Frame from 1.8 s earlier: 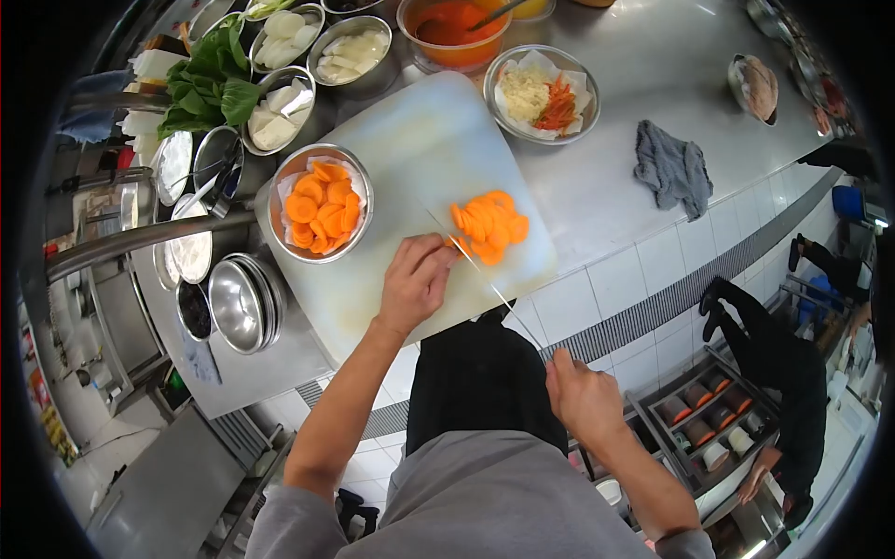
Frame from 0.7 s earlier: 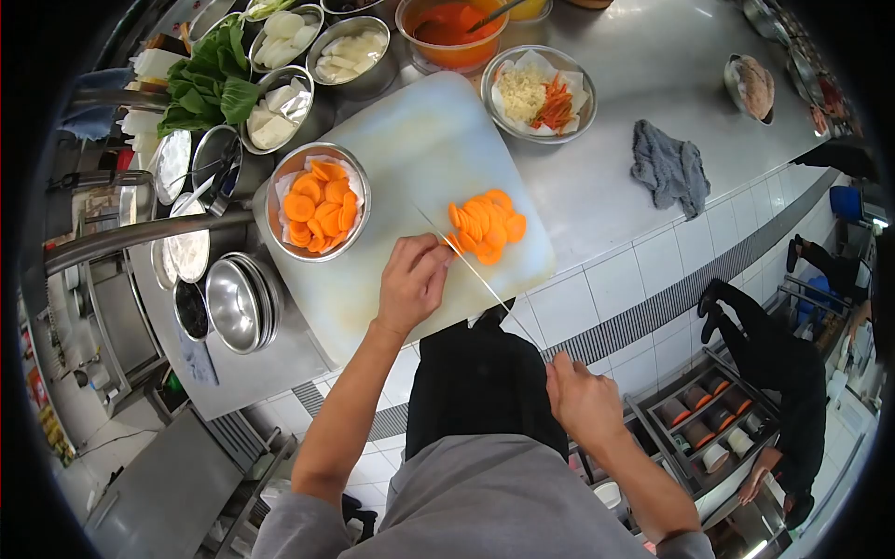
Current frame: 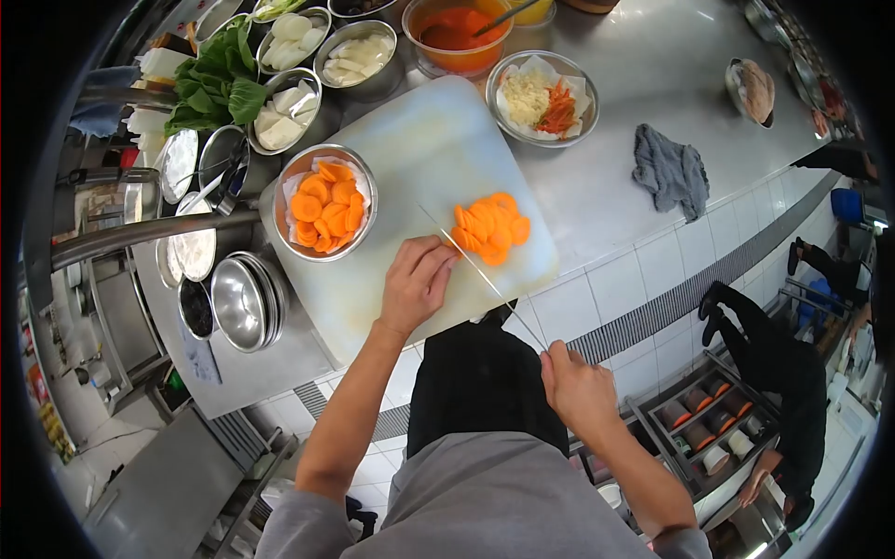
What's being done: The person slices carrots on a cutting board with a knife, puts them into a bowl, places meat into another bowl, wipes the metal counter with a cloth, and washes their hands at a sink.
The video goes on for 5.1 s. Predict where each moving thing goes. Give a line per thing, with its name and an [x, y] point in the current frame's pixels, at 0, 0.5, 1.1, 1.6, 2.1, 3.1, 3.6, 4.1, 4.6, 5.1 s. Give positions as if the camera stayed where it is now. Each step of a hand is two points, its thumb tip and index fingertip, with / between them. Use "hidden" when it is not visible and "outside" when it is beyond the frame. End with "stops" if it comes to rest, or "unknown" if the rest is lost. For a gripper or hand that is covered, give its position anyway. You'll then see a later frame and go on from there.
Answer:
carrot piece: [450, 249] [452, 251] [453, 250] [447, 252] [452, 253] [451, 252] [454, 257] [431, 271] [445, 251] [448, 254]
left hand: [449, 258]/[452, 248] [447, 261]/[450, 250] [450, 258]/[447, 249] [449, 259]/[447, 250] [445, 261]/[450, 251] [445, 263]/[448, 252] [449, 262]/[449, 253] [441, 273]/[430, 259] [449, 257]/[446, 249] [447, 259]/[447, 251]
right hand: [545, 356]/[559, 361] [542, 353]/[556, 355] [540, 338]/[557, 342] [558, 366]/[571, 369] [535, 335]/[551, 338] [536, 346]/[554, 349] [545, 353]/[560, 358] [544, 354]/[560, 357] [548, 360]/[564, 365] [556, 368]/[569, 373]

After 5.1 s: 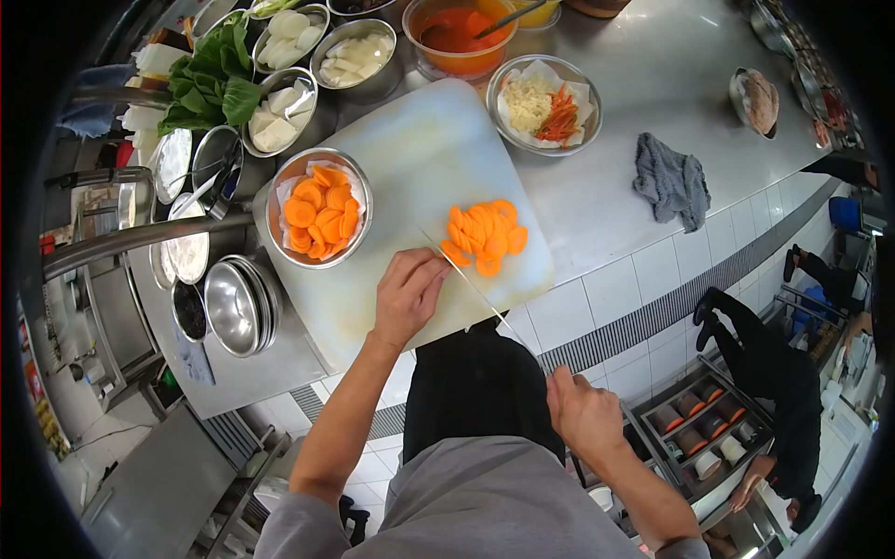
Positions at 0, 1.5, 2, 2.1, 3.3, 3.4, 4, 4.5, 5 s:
long knife with yellow handle: [508, 324] [504, 318] [498, 329] [505, 361] [501, 324] [490, 309] [504, 330] [492, 306] [509, 337]
carrot piece: [443, 263] [444, 262] [416, 287] [398, 304] [438, 260] stops
left hand: [442, 267]/[442, 260] [439, 269]/[441, 258] [419, 295]/[413, 282] [403, 311]/[395, 297] [428, 273]/[437, 262] [430, 273]/[439, 262] [432, 271]/[435, 260] stops
right hand: [550, 380]/[563, 385] [548, 374]/[563, 376] [540, 390]/[554, 393] [544, 399]/[559, 400] [541, 376]/[554, 377] [530, 359]/[542, 361] [546, 384]/[560, 385] [528, 358]/[543, 361] [552, 390]/[566, 393]

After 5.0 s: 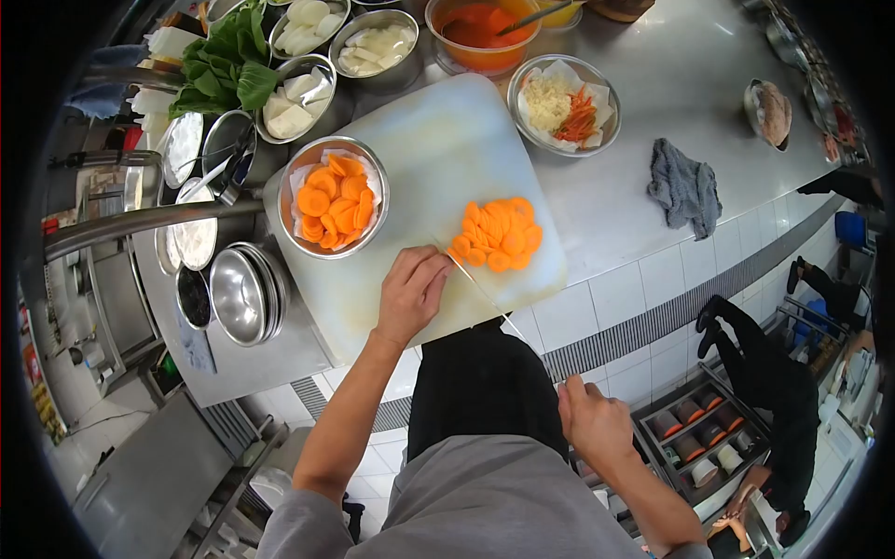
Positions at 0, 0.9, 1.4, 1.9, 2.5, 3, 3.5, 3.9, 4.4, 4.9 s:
long knife with yellow handle: [520, 335] [512, 320] [516, 333] [503, 305] [513, 328] [506, 306] [519, 329] [517, 326] [507, 304] [541, 272]
carrot piece: [447, 257] [448, 256] [444, 250] [447, 253] [443, 251] [446, 254] [443, 251] [441, 249] [443, 255] [326, 411]
left hand: [446, 265]/[446, 256] [440, 260]/[442, 251] [437, 261]/[442, 251] [437, 260]/[438, 251] [435, 262]/[441, 253] [436, 259]/[439, 251] [438, 261]/[441, 253] [434, 260]/[439, 251] [443, 259]/[441, 248] [333, 414]/[317, 421]
right hand: [560, 390]/[575, 394] [551, 376]/[566, 380] [552, 385]/[564, 390] [537, 358]/[551, 361] [551, 381]/[564, 387] [539, 356]/[554, 359] [556, 380]/[570, 384] [555, 377]/[568, 379] [541, 355]/[553, 353] [564, 331]/[574, 317]

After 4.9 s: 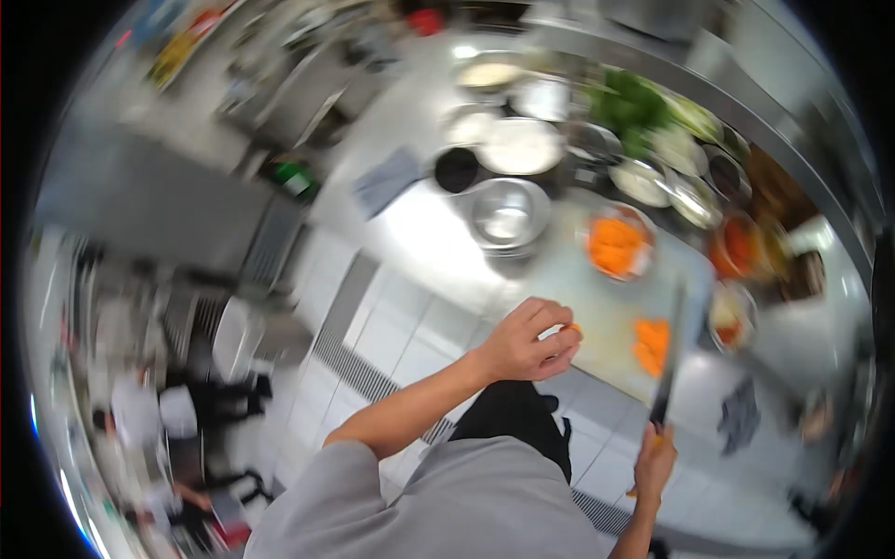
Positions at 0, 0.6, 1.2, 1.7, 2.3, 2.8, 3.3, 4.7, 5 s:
long knife with yellow handle: [666, 384] [673, 374] [657, 414] [660, 453] [629, 418] [636, 386] [629, 356] [673, 357] [667, 342]
carrot piece: [575, 330] [191, 346] hidden hidden hidden hidden hidden hidden hidden
pile of carrot slices: [652, 345] [652, 345] [652, 345] [661, 354] [663, 352] [659, 339] [628, 249] stops
left hand: [562, 336]/[573, 328] [257, 337]/[230, 331] [642, 403]/[674, 370] [663, 370]/[681, 331] [678, 369]/[689, 343] [678, 346]/[684, 329] [652, 250]/[644, 229] [644, 233]/[644, 228] [631, 205]/[631, 200]
right hand: [650, 423]/[655, 424] [656, 419]/[663, 430] [652, 459]/[672, 458] [646, 485]/[638, 493] [621, 442]/[611, 452] [629, 410]/[618, 423] [633, 389]/[634, 397] [660, 398]/[674, 395] [656, 376]/[671, 373]

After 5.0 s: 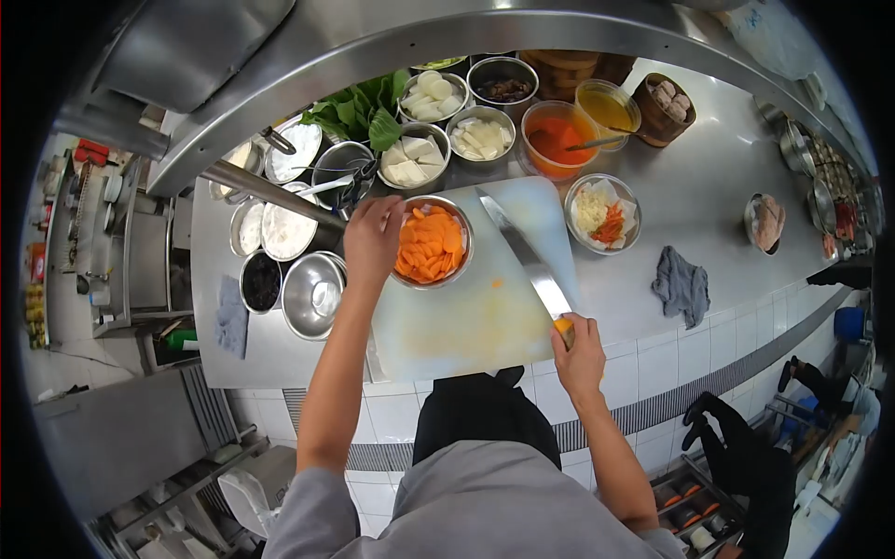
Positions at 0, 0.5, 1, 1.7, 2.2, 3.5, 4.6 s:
pile of carrot slices: [428, 242] [428, 242] [428, 242] [443, 258] [635, 211] [634, 200] [634, 200]
steel bowl of carrot slices: [425, 242] [425, 242] [425, 242] [443, 257] [637, 211] [633, 190] [633, 190]
steel bowl of minced garlic and chili: [603, 214] [603, 214] [603, 214] [608, 225] [730, 231] [635, 169] [635, 169]
left hand: [401, 207]/[400, 199] [421, 249]/[423, 231] [402, 286]/[397, 287] [419, 288]/[405, 290] [621, 226]/[610, 231] [483, 282]/[481, 280] [252, 500]/[242, 501]
right hand: [553, 329]/[567, 315] [491, 290]/[489, 275] [494, 293]/[492, 290] [633, 241]/[628, 243] [745, 258]/[742, 256] [684, 219]/[677, 221] [609, 309]/[612, 291]

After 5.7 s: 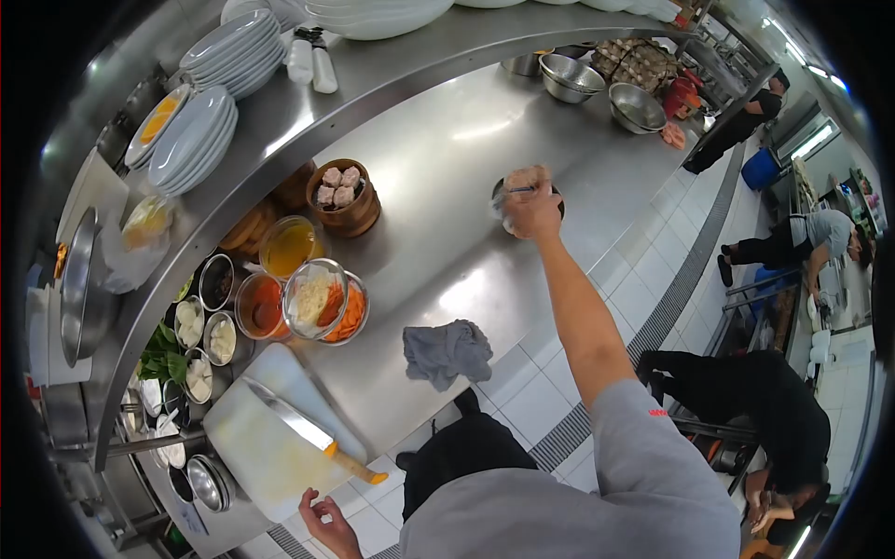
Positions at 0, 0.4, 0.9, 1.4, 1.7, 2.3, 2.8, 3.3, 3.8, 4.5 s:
plastic bag of raw meat: [522, 193] [474, 231] [450, 281] [453, 283] [437, 278] [431, 279] [415, 290] [419, 288] [428, 279] [423, 267]
small steel bowl: [527, 205] [479, 244] [452, 298] [434, 303] stops
gray cloth: [447, 352] [447, 352] [448, 354] [416, 367] stops
left hand: [326, 497]/[308, 486] [346, 466]/[330, 453] [461, 396]/[459, 374] [408, 363]/[398, 357] [447, 276]/[420, 254] [434, 286]/[407, 250] [405, 286]/[386, 269] [399, 269]/[396, 267] [415, 308]/[408, 251] [404, 279]/[383, 241]
right hand: [510, 201]/[539, 184] [469, 255]/[489, 213] [446, 310]/[469, 270] [452, 311]/[476, 264] [443, 313]/[457, 249] [443, 295]/[461, 260] [433, 301]/[457, 254] [445, 307]/[444, 259] [452, 293]/[445, 252] [434, 268]/[447, 234]

